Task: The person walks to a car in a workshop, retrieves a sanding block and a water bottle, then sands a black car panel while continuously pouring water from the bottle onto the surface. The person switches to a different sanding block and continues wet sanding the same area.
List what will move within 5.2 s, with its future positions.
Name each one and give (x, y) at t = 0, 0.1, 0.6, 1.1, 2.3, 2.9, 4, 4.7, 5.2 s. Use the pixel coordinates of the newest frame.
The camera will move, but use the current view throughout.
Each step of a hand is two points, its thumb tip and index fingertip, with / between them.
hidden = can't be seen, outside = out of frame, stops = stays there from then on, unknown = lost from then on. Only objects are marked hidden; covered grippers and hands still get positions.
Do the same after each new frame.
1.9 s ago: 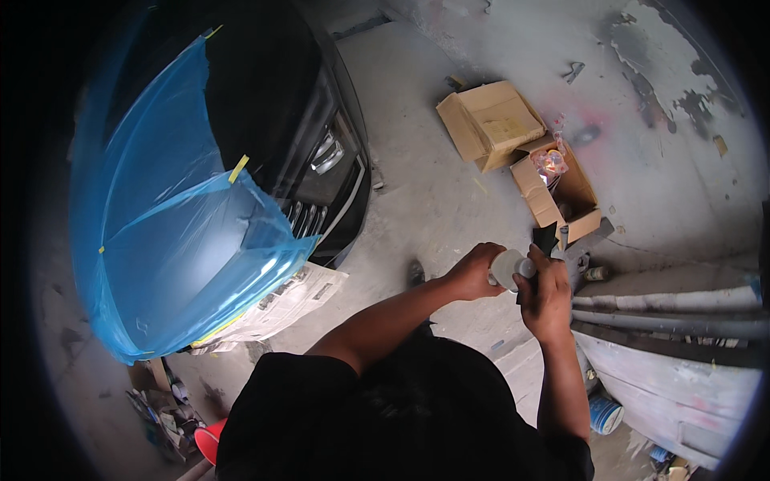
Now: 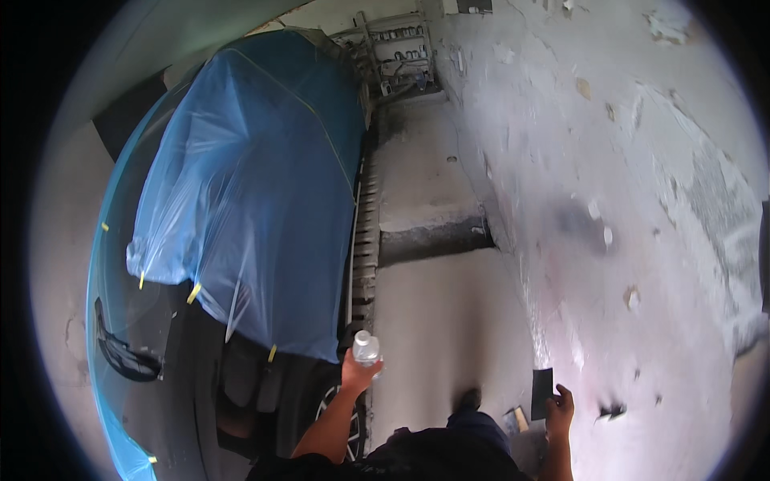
clear plastic water bottle with red and white label: (366, 351) (359, 331) (363, 262) (363, 206) (382, 113) (384, 106) (382, 81) (376, 65) (376, 67)
dark green sandpaper sheet: (543, 393) (544, 336) (507, 230) (488, 173) (436, 92) (421, 80) (427, 69) (421, 64) (410, 59)
left hand: (383, 369)/(362, 355) (375, 341)/(354, 332) (375, 268)/(357, 261) (374, 210)/(358, 207) (389, 114)/(379, 114) (389, 106)/(381, 107) (384, 79)/(376, 82) (374, 62)/(369, 63) (374, 65)/(371, 67)
right hand: (547, 413)/(557, 396) (553, 346)/(559, 329) (517, 232)/(518, 222) (494, 173)/(494, 169) (439, 91)/(439, 91) (425, 78)/(425, 77) (429, 67)/(429, 67) (421, 63)/(422, 63) (410, 58)/(410, 58)

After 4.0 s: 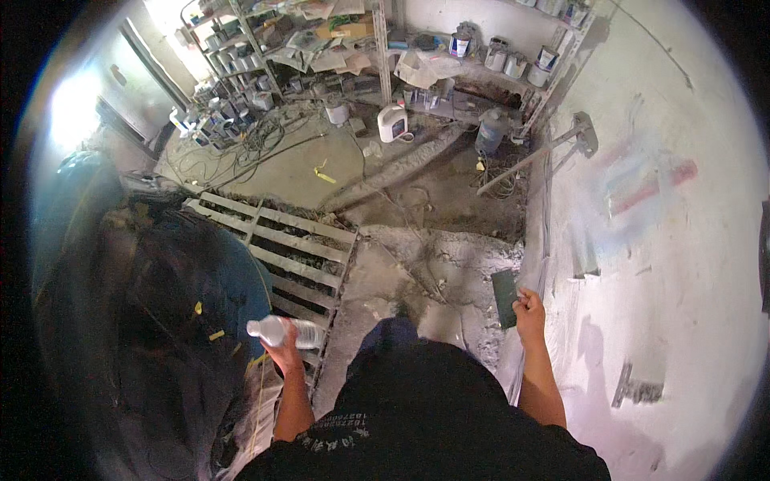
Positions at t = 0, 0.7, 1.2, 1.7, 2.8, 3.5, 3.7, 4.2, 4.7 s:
clear plastic water bottle with red and white label: (286, 333) (276, 183) (288, 178) (318, 166) (350, 153) (392, 169) (388, 166) (379, 100) (390, 139)
dark green sandpaper sheet: (505, 298) (509, 156) (481, 80) (459, 39) hidden hidden hidden hidden hidden
black rectangular sanding block: (423, 43) (423, 43) (423, 43) (423, 43) (423, 43) (419, 49) (416, 37) (376, 44) (360, 112)
left hand: (292, 326)/(263, 322) (265, 175)/(237, 188) (276, 167)/(254, 189) (299, 175)/(286, 151) (331, 131)/(315, 159) (372, 151)/(359, 177) (375, 149)/(364, 173) (371, 102)/(360, 105) (369, 134)/(363, 146)
right hand: (517, 305)/(521, 290) (515, 150)/(515, 142) (484, 78)/(486, 71) (466, 40)/(466, 35) (428, 50)/(435, 47) (422, 57)/(432, 58) (417, 45)/(425, 45) (390, 56)/(374, 50) (383, 117)/(341, 118)

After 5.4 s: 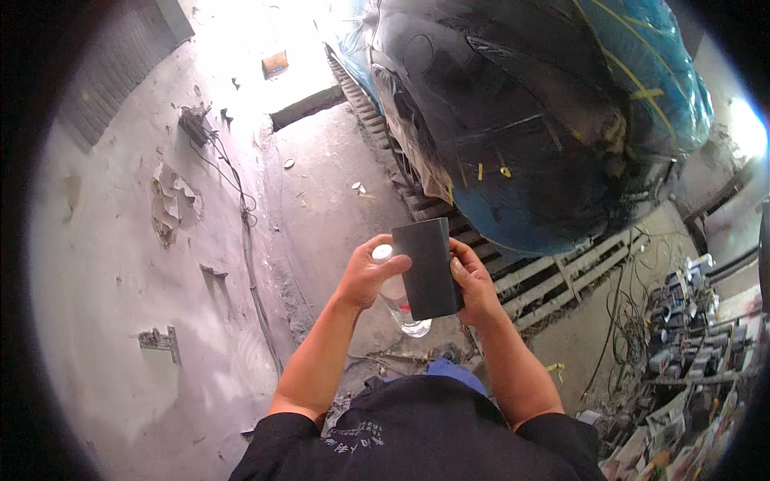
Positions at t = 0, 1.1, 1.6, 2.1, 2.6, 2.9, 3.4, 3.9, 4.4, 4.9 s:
clear plastic water bottle with red and white label: (402, 301) (390, 135) (407, 117) (421, 86) (454, 90) (493, 86) (601, 74) (604, 59) (604, 87) (598, 74)
black rectangular sanding block: (427, 269) (409, 105) (423, 97) (418, 48) (454, 43) (482, 29) (507, 36) (491, 32) (513, 38) (521, 39)
left hand: (408, 258)/(404, 241) (398, 119)/(402, 113) (414, 99)/(417, 94) (400, 29)/(424, 34) (438, 28)/(456, 34) (465, 5)/(469, 2) (502, 48)/(523, 35) (485, 44)/(506, 31) (511, 51)/(531, 41) (516, 55)/(536, 47)
right hand: (452, 258)/(444, 237) (427, 117)/(432, 109) (433, 107)/(443, 97) (441, 124)/(461, 122) (450, 86)/(477, 94) (473, 78)/(524, 97) (580, 59)/(636, 87) (586, 49)/(635, 63) (588, 76)/(640, 102) (580, 67)/(631, 86)

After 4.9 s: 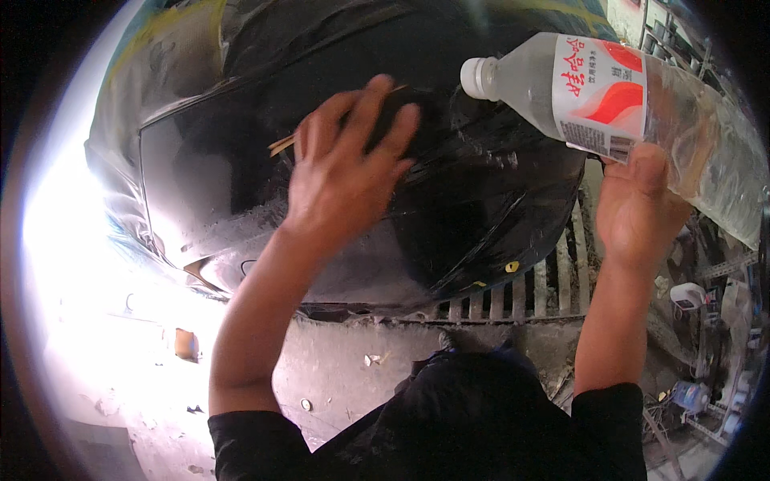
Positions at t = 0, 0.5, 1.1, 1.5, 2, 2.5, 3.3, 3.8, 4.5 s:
clear plastic water bottle with red and white label: (632, 106) (608, 108) (607, 109) (622, 103) (631, 114) (635, 115) (637, 107) (639, 111) (633, 103)
black rectangular sanding block: (349, 132) (346, 132) (350, 127) (369, 113) (348, 132) (356, 128) (380, 112) (353, 129) (386, 115)
left hand: (386, 169)/(403, 122) (385, 166)/(407, 121) (390, 162)/(411, 118) (411, 146)/(434, 104) (398, 159)/(420, 113) (405, 159)/(424, 115) (420, 147)/(444, 101) (400, 158)/(424, 112) (423, 147)/(449, 104)
right hand: (643, 151)/(677, 84) (614, 157)/(667, 84) (617, 159)/(672, 85) (627, 142)/(678, 90) (636, 153)/(687, 92) (629, 150)/(680, 96) (642, 145)/(684, 89) (635, 136)/(683, 89) (643, 141)/(677, 80)

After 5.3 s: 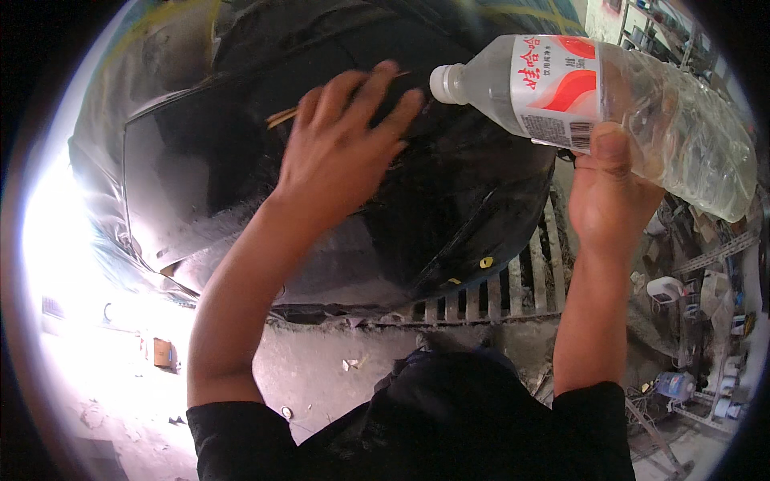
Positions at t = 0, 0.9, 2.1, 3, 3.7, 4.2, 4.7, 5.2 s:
clear plastic water bottle with red and white label: (598, 99) (594, 94) (579, 97) (574, 82) (582, 86) (585, 88) (589, 93) (589, 85)
black rectangular sanding block: (346, 115) (318, 137) (305, 157) (330, 125) (326, 126) (341, 116) (315, 135) (341, 113)
left hand: (386, 144)/(412, 103) (363, 155)/(384, 112) (337, 177)/(353, 134) (375, 153)/(401, 108) (371, 151)/(396, 108) (384, 140)/(410, 97) (356, 155)/(378, 110) (388, 136)/(413, 90)
right hand: (602, 128)/(645, 77) (597, 113)/(641, 71) (577, 121)/(638, 73) (576, 111)/(616, 56) (581, 110)/(623, 64) (587, 111)/(620, 67) (591, 117)/(626, 74) (591, 109)/(618, 66)

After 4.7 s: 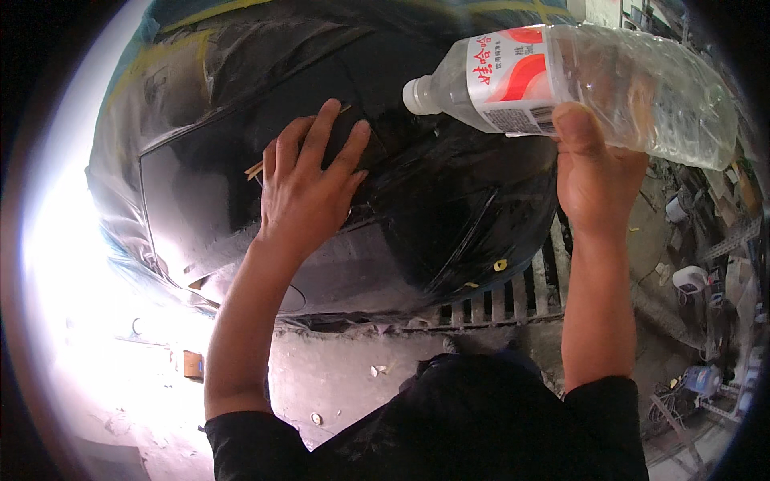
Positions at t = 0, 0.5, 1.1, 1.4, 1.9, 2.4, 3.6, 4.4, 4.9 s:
clear plastic water bottle with red and white label: (570, 83) (570, 75) (570, 82) (577, 79) (581, 97) (600, 118) (594, 114) (572, 88) (565, 91)
black rectangular sanding block: (310, 156) (332, 134) (315, 160) (329, 143) (312, 160) (330, 137) (336, 137) (340, 130) (341, 129)
left hand: (353, 171)/(366, 127) (381, 150)/(398, 104) (357, 172)/(371, 130) (372, 163)/(390, 117) (347, 179)/(358, 137) (373, 155)/(394, 111) (378, 157)/(397, 112) (382, 151)/(399, 107) (384, 151)/(407, 106)
right hand: (571, 110)/(611, 56) (569, 101)/(602, 49) (566, 111)/(613, 50) (582, 105)/(611, 50) (618, 119)/(605, 72) (645, 148)/(617, 97) (630, 140)/(623, 96) (586, 102)/(595, 62) (579, 113)/(592, 66)

